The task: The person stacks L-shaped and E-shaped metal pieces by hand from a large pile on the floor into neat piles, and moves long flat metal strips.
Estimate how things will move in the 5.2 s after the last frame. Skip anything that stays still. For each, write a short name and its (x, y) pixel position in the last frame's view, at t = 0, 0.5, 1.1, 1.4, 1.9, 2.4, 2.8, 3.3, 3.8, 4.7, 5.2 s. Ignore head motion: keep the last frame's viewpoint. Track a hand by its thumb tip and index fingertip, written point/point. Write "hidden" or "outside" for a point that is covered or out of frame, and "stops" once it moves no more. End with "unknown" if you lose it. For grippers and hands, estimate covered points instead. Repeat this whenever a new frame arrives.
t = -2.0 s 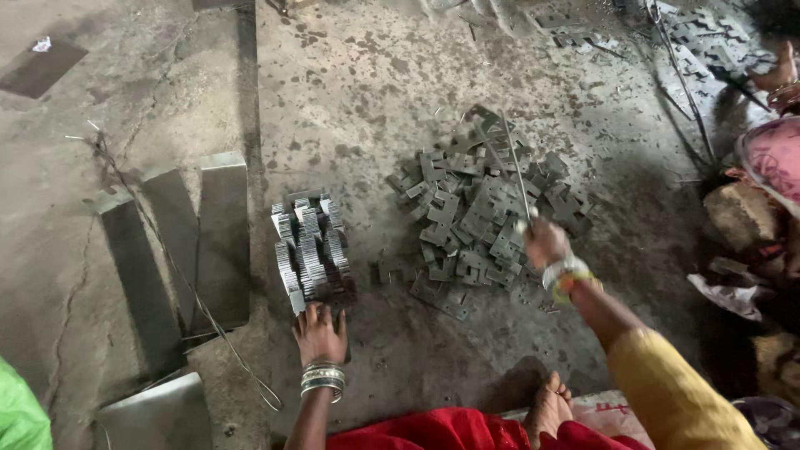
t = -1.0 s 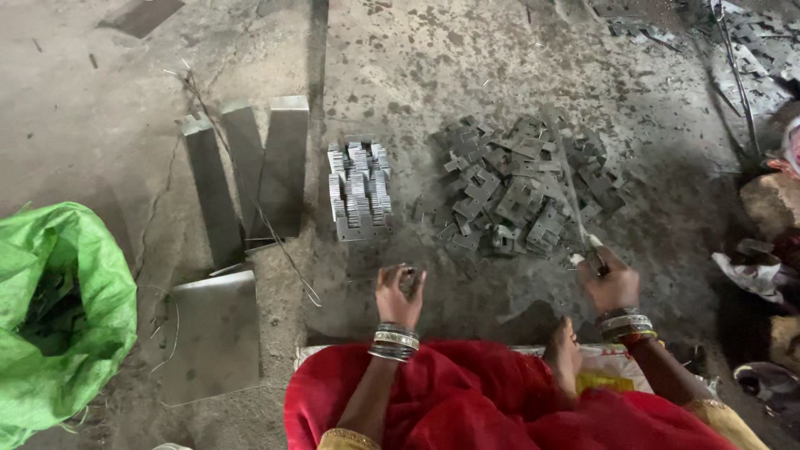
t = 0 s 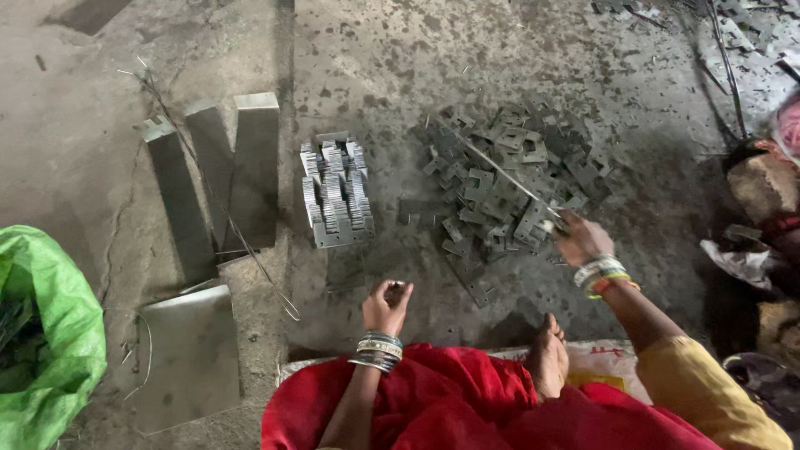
bent V-shaped wire tool: (500, 172) (544, 230) (607, 176) (574, 220) (610, 236) (627, 206) stops
single notched metal piece: hidden hidden hidden hidden hidden (493, 199) (506, 204) (463, 243) (440, 304) outside hidden
left hand: (410, 285)/(400, 286) (410, 285)/(401, 287) (416, 288)/(407, 289) (418, 290)/(410, 291) (412, 290)/(404, 292) (406, 298)/(400, 298) (410, 296)/(406, 295) (415, 287)/(419, 284) (428, 302)/(426, 290) (114, 325)/(120, 315) (392, 286)/(405, 289)
right hand: (557, 231)/(559, 219) (621, 308)/(614, 284) (587, 235)/(605, 230) (566, 305)/(585, 283) (597, 264)/(623, 240) (493, 203)/(491, 187) (522, 209)/(519, 204) (483, 250)/(479, 247) (455, 299)/(452, 290) (466, 220)/(456, 210) (479, 242)/(462, 235)

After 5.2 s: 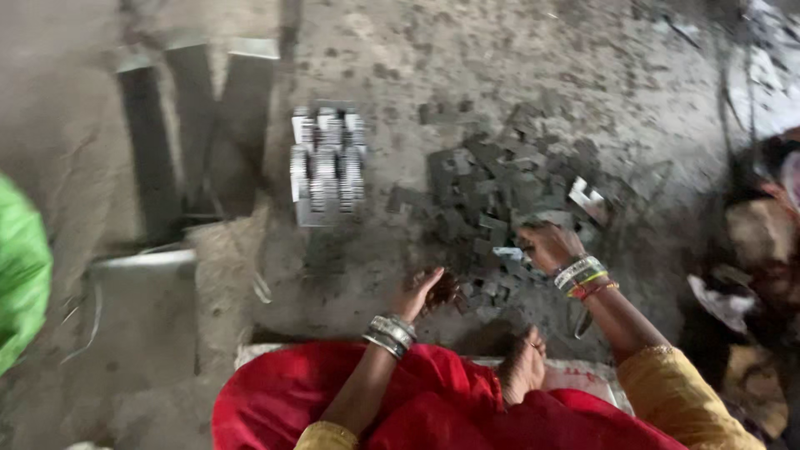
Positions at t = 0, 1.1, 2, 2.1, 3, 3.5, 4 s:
stack of E-shaped metal pieces: (444, 291) (476, 313) (483, 312) (486, 309) (481, 305) (483, 309) (487, 307)
left hand: (436, 266)/(446, 271) (457, 269)/(479, 276) (471, 279)/(493, 297) (473, 273)/(499, 294) (459, 272)/(473, 274) (464, 267)/(502, 289) (469, 269)/(472, 280)
right hand: (537, 249)/(521, 235) (565, 288)/(570, 262) (599, 298)/(584, 280) (597, 295)/(584, 282) (546, 290)/(541, 274) (617, 292)/(591, 265) (560, 310)/(563, 286)

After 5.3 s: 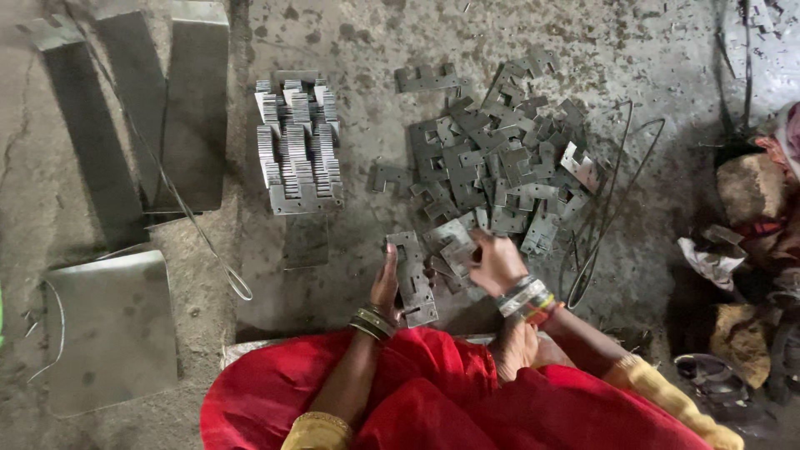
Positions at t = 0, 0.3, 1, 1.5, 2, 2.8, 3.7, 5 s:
left hand: (388, 249)/(400, 255) (383, 247)/(419, 248) (383, 249)/(418, 254) (382, 252)/(381, 246) (383, 244)/(431, 255) (391, 247)/(424, 254) (401, 256)/(409, 251) (418, 265)/(420, 260)
right hand: (463, 257)/(470, 240) (544, 219)/(554, 195) (494, 223)/(513, 197) (502, 269)/(487, 245) (491, 255)/(490, 238) (503, 208)/(527, 194) (525, 204)/(513, 180) (497, 245)/(498, 220)

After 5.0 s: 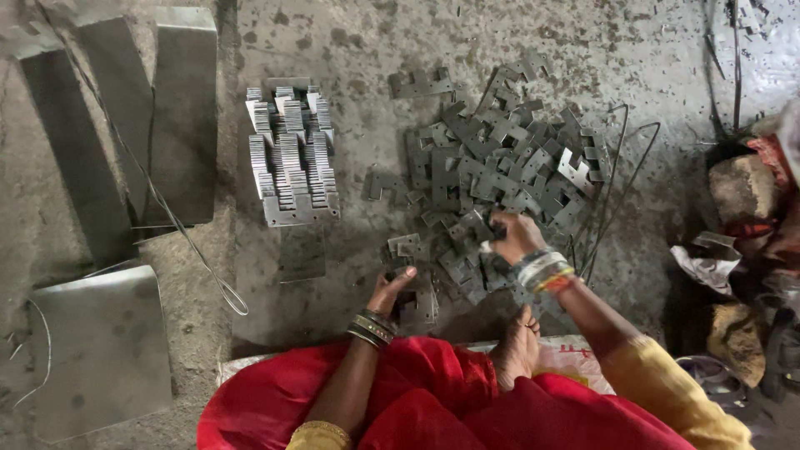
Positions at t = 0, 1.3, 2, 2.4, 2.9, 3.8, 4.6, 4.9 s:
left hand: (411, 270)/(413, 264) (418, 274)/(419, 264) (419, 271)/(424, 268) (402, 254)/(432, 264) (414, 266)/(435, 272) (405, 266)/(421, 268) stops
right hand: (490, 248)/(490, 222) (540, 256)/(514, 243) (551, 259)/(528, 247) (538, 255)/(520, 236) (531, 263)/(508, 231) (512, 250)/(521, 221) (510, 235)/(510, 219) (515, 237)/(507, 205)

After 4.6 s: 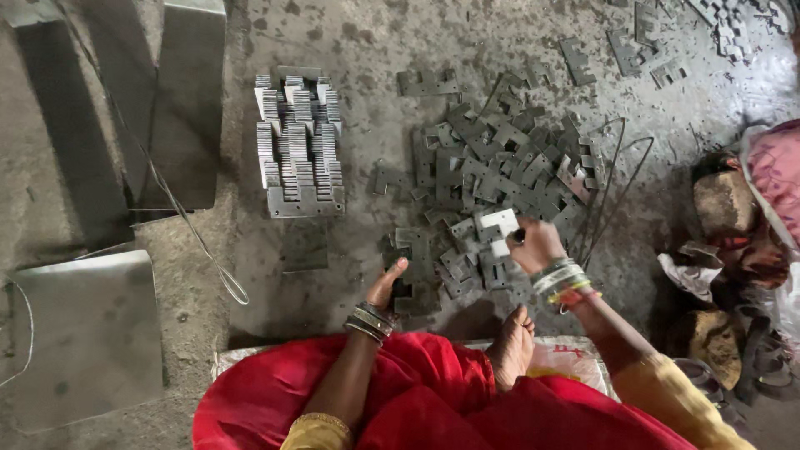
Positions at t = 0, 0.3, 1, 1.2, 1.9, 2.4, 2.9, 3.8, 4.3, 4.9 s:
stack of E-shaped metal pieces: (414, 271) (416, 276) (411, 273) (407, 271) (407, 275) (396, 271) (400, 260) (381, 285) (385, 281) (316, 226)
left hand: (404, 259)/(421, 262) (404, 262)/(421, 267) (397, 259)/(416, 259) (391, 260)/(421, 264) (391, 263)/(415, 264) (388, 261)/(400, 259) (398, 283)/(377, 257) (314, 254)/(339, 227) (354, 298)/(364, 258) (285, 249)/(300, 201)
right hand: (510, 236)/(511, 220) (515, 238)/(508, 206) (505, 250)/(505, 227) (516, 275)/(511, 232) (496, 233)/(464, 212) (458, 259)/(451, 249) (428, 279)/(444, 232) (394, 313)/(410, 245) (407, 283)/(393, 251) (339, 249)/(329, 196)

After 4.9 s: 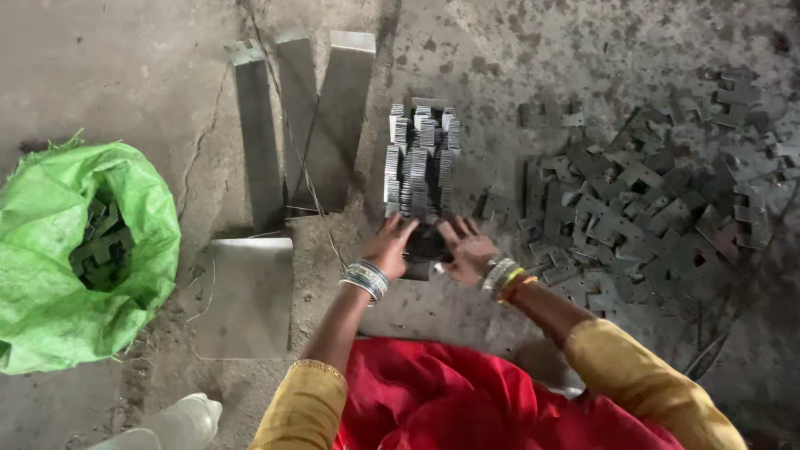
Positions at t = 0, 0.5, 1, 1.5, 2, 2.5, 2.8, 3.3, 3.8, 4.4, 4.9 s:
stack of E-shaped metal pieces: (426, 240) (421, 196) (433, 179) stops
small bunch of E-shaped metal pieces: hidden hidden hidden hidden hidden hidden (569, 194) (521, 213) (523, 254) (540, 282) (534, 279)
left hand: (398, 255)/(416, 217) (398, 219)/(400, 163) (488, 285)/(481, 252) (486, 287)/(485, 266) (563, 246)/(548, 221) (602, 220)/(569, 192) (600, 226)/(577, 198) (517, 219)/(510, 220) (531, 274)/(498, 256) (530, 270)/(532, 274) (504, 248)/(504, 251)
right hand: (442, 263)/(441, 217) (441, 231)/(433, 184) (703, 331)/(706, 317) (753, 291)/(759, 280) (616, 218)/(635, 197) (611, 247)/(622, 234) (605, 253)/(621, 233) (620, 242)/(619, 234) (646, 250)/(680, 242) (673, 251)/(685, 245) (615, 287)/(624, 255)

